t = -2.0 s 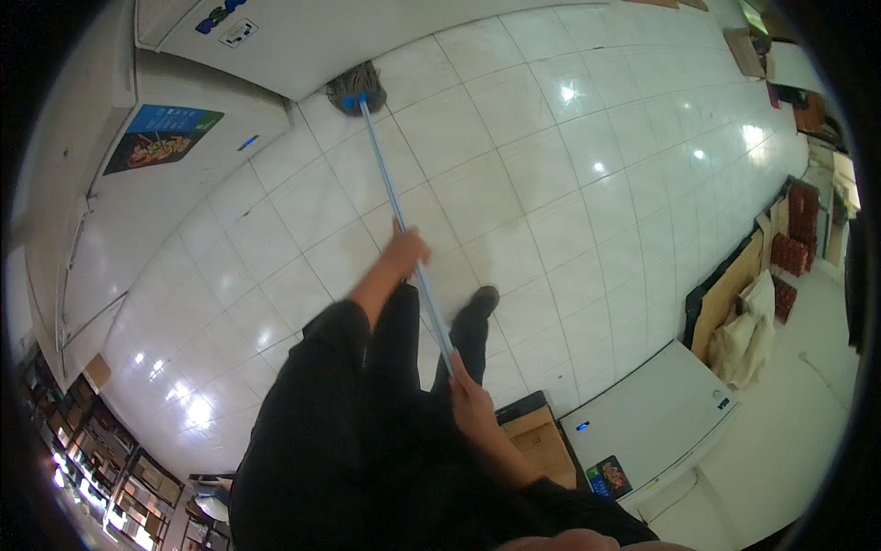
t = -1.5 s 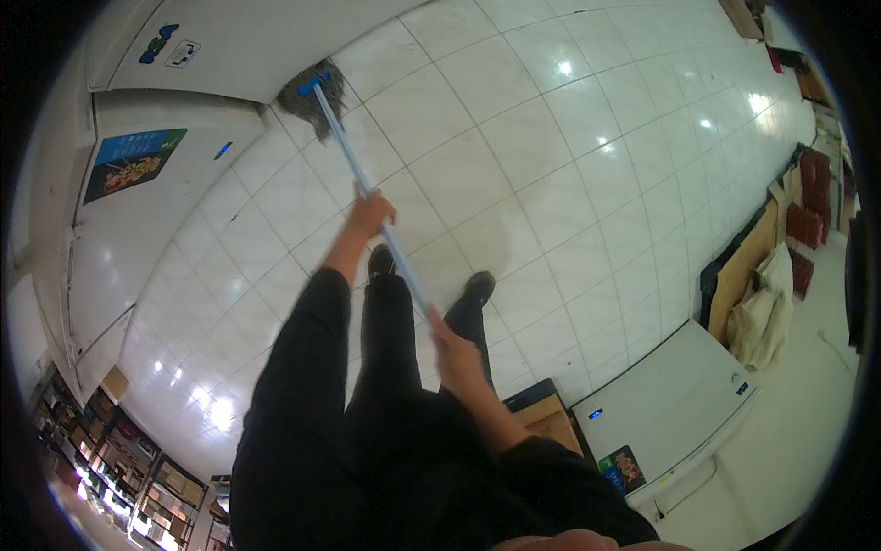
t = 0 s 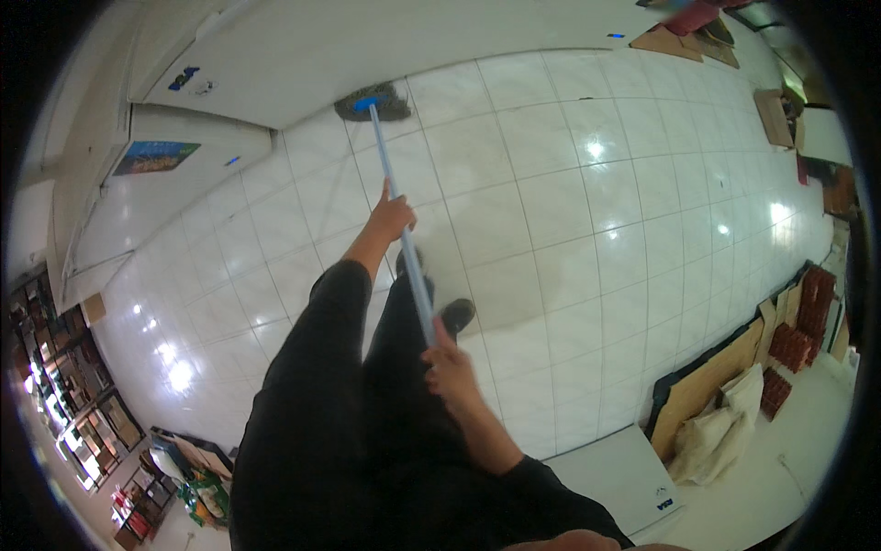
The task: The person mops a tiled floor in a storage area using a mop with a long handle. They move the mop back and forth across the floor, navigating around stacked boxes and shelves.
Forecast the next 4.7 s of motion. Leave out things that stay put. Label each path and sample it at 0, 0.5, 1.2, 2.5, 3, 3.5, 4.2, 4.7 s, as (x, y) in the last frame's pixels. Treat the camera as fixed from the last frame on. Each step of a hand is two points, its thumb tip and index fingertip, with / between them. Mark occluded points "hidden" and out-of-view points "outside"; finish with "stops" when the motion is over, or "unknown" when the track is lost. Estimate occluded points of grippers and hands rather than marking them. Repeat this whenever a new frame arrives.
string mop with long light-blue handle: (390, 182) (406, 150) outside (518, 4) (440, 42) outside (448, 58) (594, 25)
left hand: (401, 231)/(410, 229) (464, 197)/(468, 188) (585, 60)/(578, 61) (572, 65)/(569, 61) (439, 84)/(429, 92) (626, 57)/(616, 56) (450, 107)/(435, 114) (636, 89)/(622, 92)
right hand: (435, 347)/(437, 321) (687, 226)/(668, 219) outside outside outside/(602, 15) outside/(707, 6) outside/(607, 20) (679, 5)/(690, 23)

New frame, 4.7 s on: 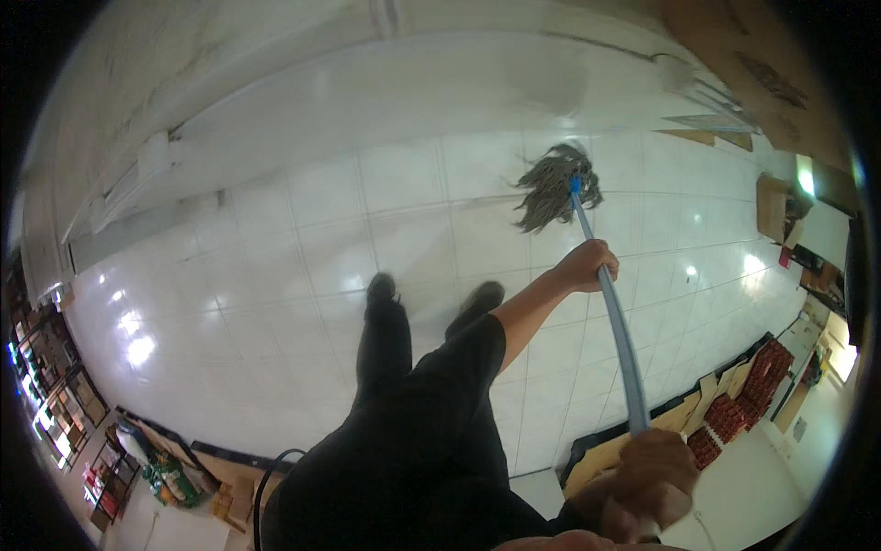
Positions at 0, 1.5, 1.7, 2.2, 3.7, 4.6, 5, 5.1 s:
string mop with long light-blue handle: (589, 236) (459, 360) (380, 369) (554, 360) (440, 415) (352, 467) (374, 453) (349, 448)
left hand: (615, 275)/(596, 275) (493, 363)/(490, 358) (382, 343)/(377, 344) (579, 349)/(563, 351) (500, 356)/(495, 362) (407, 413)/(405, 417) (422, 427)/(418, 432) (392, 421)/(388, 425)
right hand: (616, 497)/(623, 486) (601, 549)/(611, 542) (500, 480)/(510, 478) (653, 524)/(654, 514) outside outside outside (459, 535)/(459, 534)

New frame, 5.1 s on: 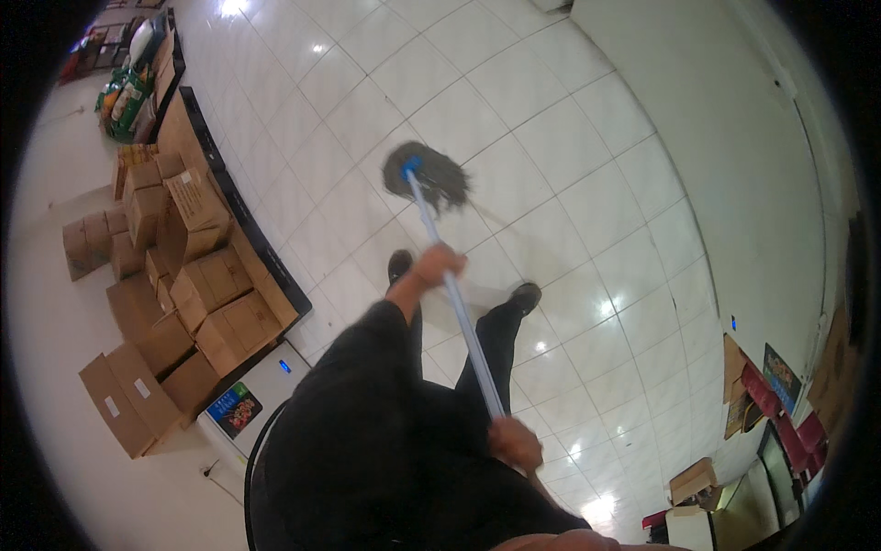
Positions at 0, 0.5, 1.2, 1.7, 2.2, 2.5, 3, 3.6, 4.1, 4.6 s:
string mop with long light-blue handle: (435, 241) (340, 212) (307, 113) (350, 221) (368, 234) (304, 157) (460, 309) (416, 226) (302, 189) (290, 269)
left hand: (461, 271)/(455, 270) (383, 265)/(387, 252) (345, 146)/(348, 141) (380, 278)/(381, 277) (406, 294)/(402, 299) (341, 185)/(342, 188) (477, 385)/(490, 388) (450, 283)/(445, 287) (333, 221)/(334, 221) (321, 317)/(325, 320)
right hand: (491, 446)/(494, 444) (373, 392)/(374, 385) (328, 220)/(340, 206) (373, 395)/(388, 369) (372, 404)/(393, 387) (325, 269)/(339, 253) (465, 486)/(485, 470) (444, 415)/(457, 392) (330, 298)/(332, 277) (276, 403)/(286, 384)

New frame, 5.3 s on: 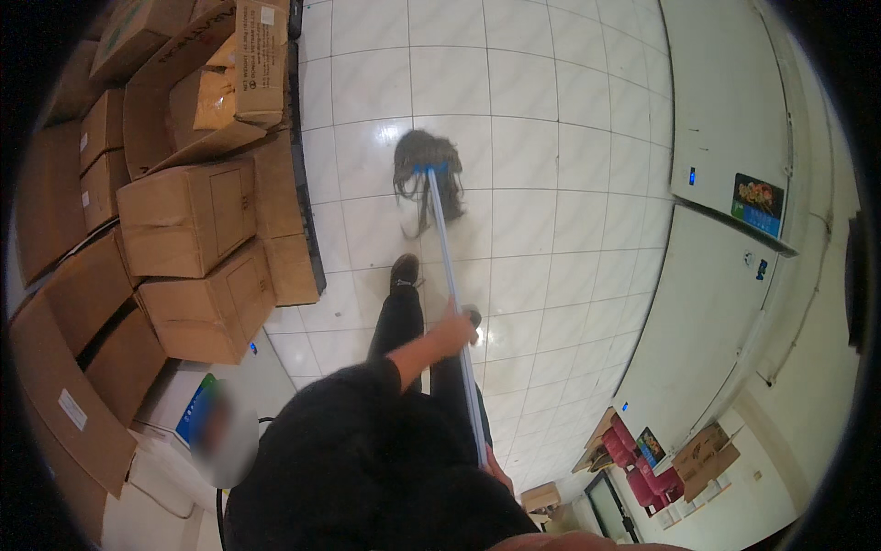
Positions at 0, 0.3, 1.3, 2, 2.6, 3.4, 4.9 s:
string mop with long light-blue handle: (450, 275) (451, 220) (383, 311) (381, 328) (497, 273) (526, 327) (577, 381)
left hand: (462, 335)/(466, 341) (459, 276)/(468, 280) (408, 352)/(416, 354) (425, 351)/(429, 349) (544, 297)/(550, 289) (505, 300)/(506, 293) (567, 356)/(556, 356)
right hand: (485, 462)/(487, 444) (488, 412)/(490, 389) (460, 480)/(461, 456) (506, 462)/(497, 436) (698, 470)/(685, 453) (650, 465)/(624, 455) (610, 526)/(609, 520)

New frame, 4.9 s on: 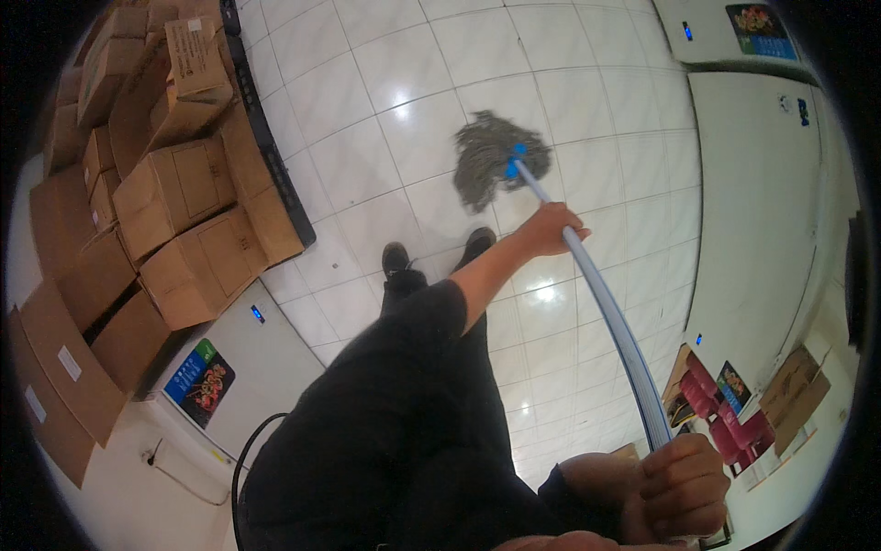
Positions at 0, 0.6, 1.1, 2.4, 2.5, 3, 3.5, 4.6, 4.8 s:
string mop with long light-blue handle: (571, 238) (362, 305) (627, 310) (606, 320) (624, 315) (446, 361) (506, 351) (365, 387) (451, 386)
left hand: (582, 240)/(565, 242) (380, 278)/(374, 284) (615, 275)/(598, 279) (615, 285)/(593, 285) (634, 284)/(615, 285) (451, 337)/(447, 336) (514, 312)/(492, 316) (373, 354)/(366, 356) (458, 341)/(443, 345)
right hand: (643, 546)/(650, 526) (436, 480)/(456, 474) (671, 520)/(682, 513) (642, 525)/(648, 516) (630, 512)/(638, 509) (569, 481)/(564, 475) (615, 501)/(609, 491) (438, 463)/(437, 460) (554, 495)/(545, 487)

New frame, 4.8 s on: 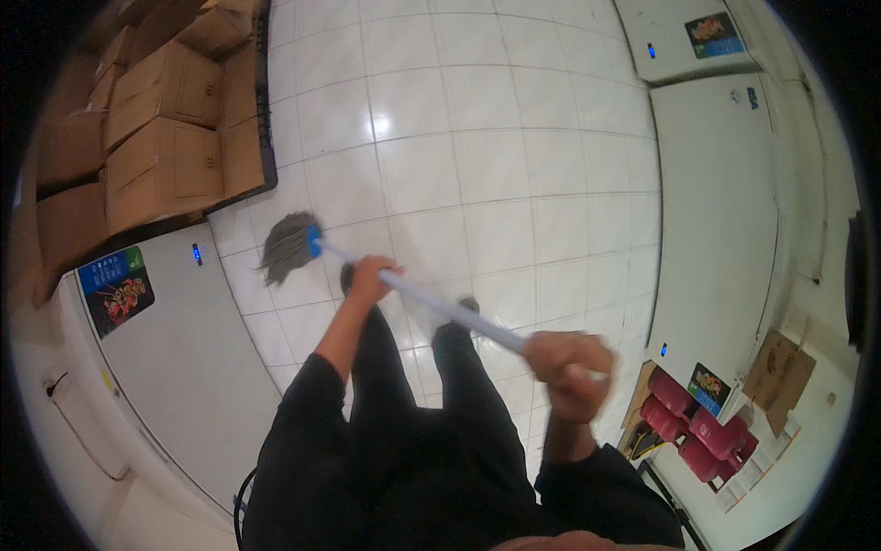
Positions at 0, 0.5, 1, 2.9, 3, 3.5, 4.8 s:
string mop with long light-blue handle: (391, 278) (581, 300) (328, 353) (555, 403) (552, 398) (512, 428) (415, 448)
left hand: (402, 273)/(383, 278) (578, 296)/(569, 296) (341, 341)/(338, 341) (536, 371)/(530, 373) (540, 366)/(533, 367) (491, 390)/(485, 392) (395, 405)/(387, 409)
right hand: (570, 376)/(547, 382) (694, 454)/(685, 454) (435, 426)/(427, 422) outside outside/(564, 550) outside (486, 535)/(493, 532)

